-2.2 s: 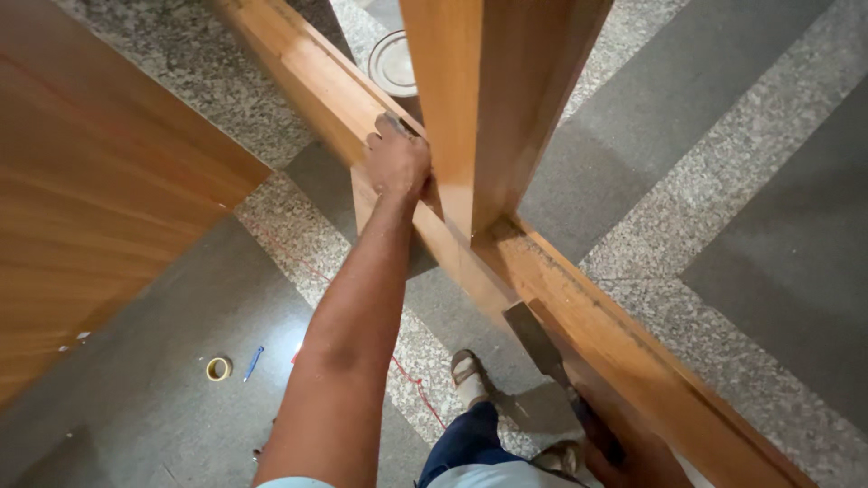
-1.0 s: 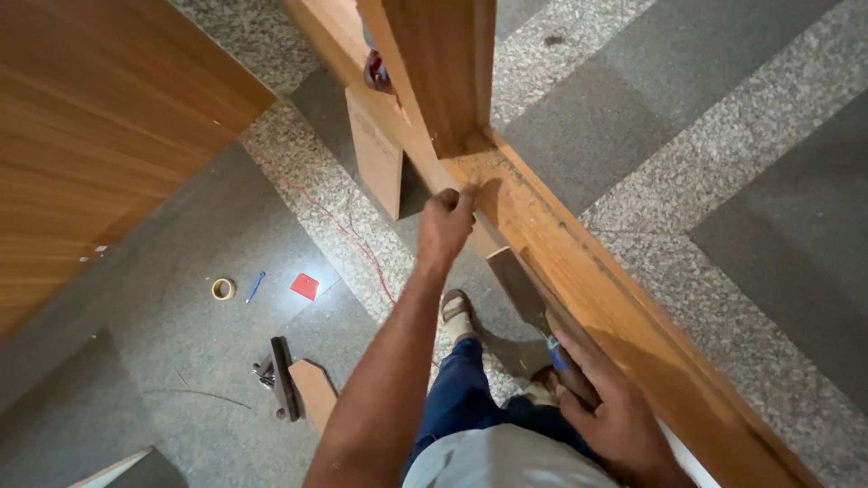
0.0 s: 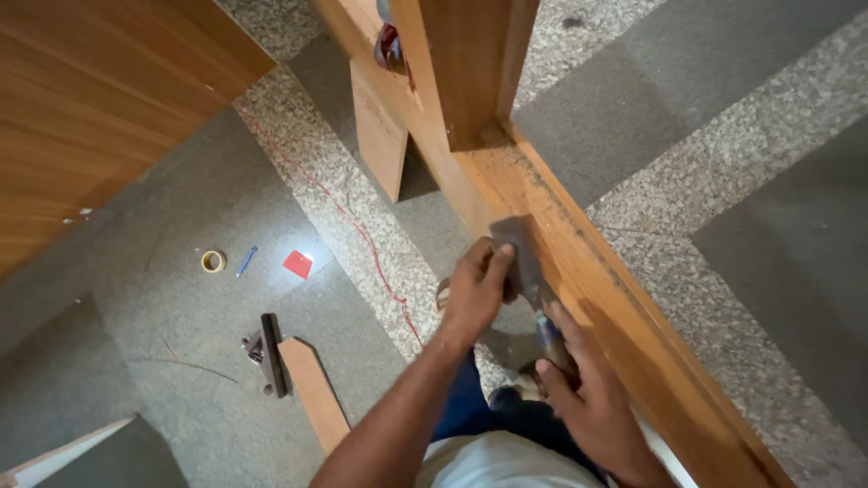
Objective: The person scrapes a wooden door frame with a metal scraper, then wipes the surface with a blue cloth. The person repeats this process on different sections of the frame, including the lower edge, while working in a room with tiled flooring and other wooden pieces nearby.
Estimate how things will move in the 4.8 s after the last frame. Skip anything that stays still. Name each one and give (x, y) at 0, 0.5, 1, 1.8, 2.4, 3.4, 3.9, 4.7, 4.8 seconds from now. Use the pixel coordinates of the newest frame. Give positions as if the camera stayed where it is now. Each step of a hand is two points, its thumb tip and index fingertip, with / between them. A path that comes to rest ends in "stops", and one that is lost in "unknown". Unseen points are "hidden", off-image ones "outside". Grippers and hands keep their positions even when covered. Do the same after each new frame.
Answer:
metal scraper with blue handle: (534, 301) (538, 308) (529, 287) (515, 260) (509, 254) (515, 259) (525, 261) (528, 249) (533, 257)
left hand: (510, 250)/(511, 268) (511, 254)/(512, 264) (503, 235)/(505, 244) (490, 200)/(489, 205) (486, 201)/(484, 203) (495, 210)/(491, 215) (503, 215)/(502, 223) (505, 210)/(505, 216) (506, 209)/(505, 217)
right hand: (542, 365)/(554, 306) (535, 363)/(540, 315) (531, 341)/(532, 295) (527, 309)/(526, 258) (522, 309)/(522, 260) (527, 304)/(525, 255) (538, 305)/(534, 262) stops

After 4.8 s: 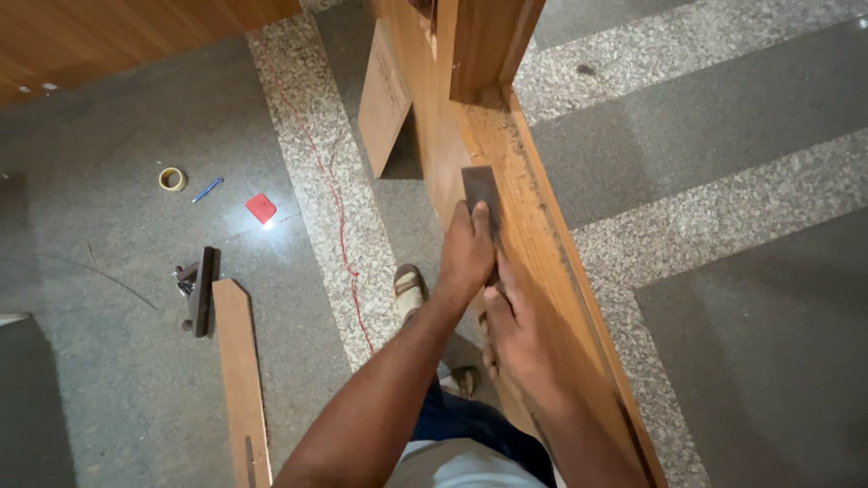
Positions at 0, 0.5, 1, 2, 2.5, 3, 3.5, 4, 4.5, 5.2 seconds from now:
metal scraper with blue handle: (492, 249) (488, 231) (488, 223) (524, 270) (576, 311) (586, 387) outside outside outside outside
left hand: (481, 200)/(478, 210) (478, 188)/(477, 199) (475, 171)/(476, 184) (456, 168)/(460, 145) (454, 220)/(471, 186) (548, 406)/(565, 394) (492, 456)/(539, 469) (474, 481)/outside outside outside
right hand: (488, 288)/(493, 248) (486, 273)/(491, 233) (486, 259)/(493, 225) (518, 330)/(536, 289) (559, 373)/(580, 334) outside/(567, 487) outside outside outside outside

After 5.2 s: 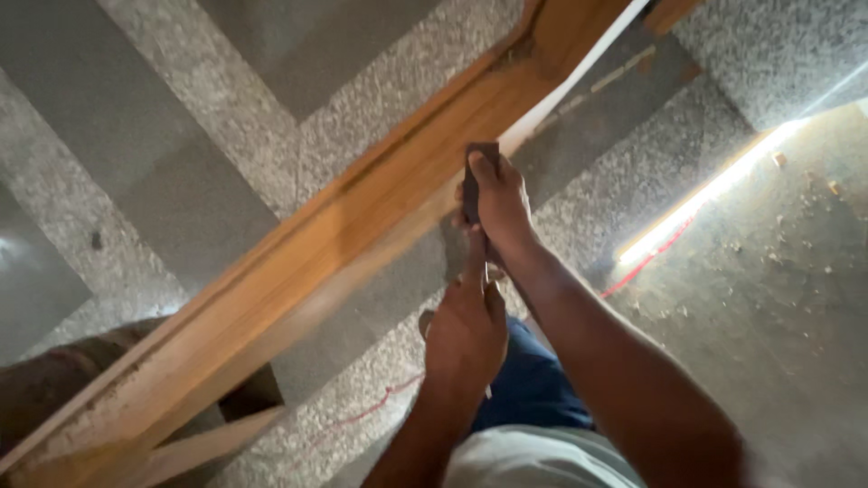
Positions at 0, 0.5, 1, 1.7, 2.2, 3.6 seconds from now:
left hand: (495, 295)/(470, 237) (500, 304)/(475, 247) (489, 310)/(470, 252) (491, 295)/(471, 232) (509, 285)/(484, 223) (506, 277)/(487, 219)
right hand: (475, 162)/(466, 170) (476, 166)/(470, 177) (474, 175)/(462, 189) (470, 162)/(465, 175) (481, 152)/(476, 166) (486, 149)/(480, 158)

